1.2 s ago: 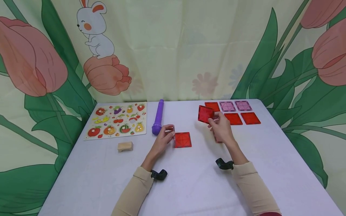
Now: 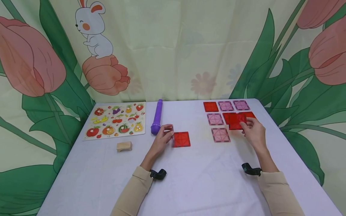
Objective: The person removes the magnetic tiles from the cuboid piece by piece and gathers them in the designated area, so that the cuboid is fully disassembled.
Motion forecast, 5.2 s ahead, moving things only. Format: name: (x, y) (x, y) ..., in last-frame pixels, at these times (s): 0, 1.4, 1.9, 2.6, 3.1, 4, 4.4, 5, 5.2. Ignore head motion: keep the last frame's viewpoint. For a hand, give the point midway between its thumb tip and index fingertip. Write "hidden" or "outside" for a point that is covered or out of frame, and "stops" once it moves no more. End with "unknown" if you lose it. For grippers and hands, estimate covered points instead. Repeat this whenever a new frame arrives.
red square magnetic tile: (237, 121) (238, 133) stops
red square magnetic tile: (182, 139) (182, 139) (182, 139) (182, 139) (182, 139) (182, 139) (185, 141) (189, 139) (190, 138)
right hand: (247, 120) (246, 135) (247, 134) (236, 121) (220, 120) (193, 136) (191, 142) (195, 139) (196, 137)

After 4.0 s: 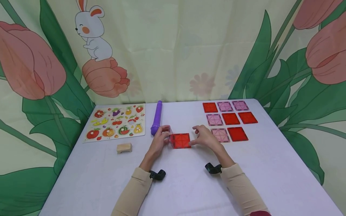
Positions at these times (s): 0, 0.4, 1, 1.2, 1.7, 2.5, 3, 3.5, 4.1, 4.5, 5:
red square magnetic tile: (182, 141) (184, 141) (188, 140) (190, 139) (192, 137) (193, 135) (205, 126) (218, 122) (237, 120) (248, 123) (256, 127)
pink square magnetic tile: (171, 137) (173, 138) (175, 137) (175, 137) (176, 138) (178, 139) (178, 139) (181, 140) (196, 147) (205, 150) (215, 156)
left hand: (171, 130) (172, 130) (172, 131) (174, 132) (175, 136) (175, 137) (175, 137) (177, 138) (192, 145) (203, 149) (212, 156)
right hand: (193, 136) (190, 143) (195, 140) (196, 138) (197, 135) (197, 131) (210, 123) (226, 121) (246, 121) (257, 122) (266, 127)

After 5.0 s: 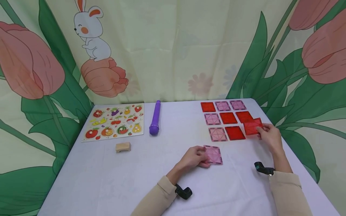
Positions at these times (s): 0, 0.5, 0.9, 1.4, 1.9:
pink square magnetic tile: (213, 155) (218, 155) (222, 155) stops
left hand: (210, 154) (215, 153) (218, 152) stops
right hand: (263, 126) (263, 129) (261, 131) (260, 132) (260, 129)

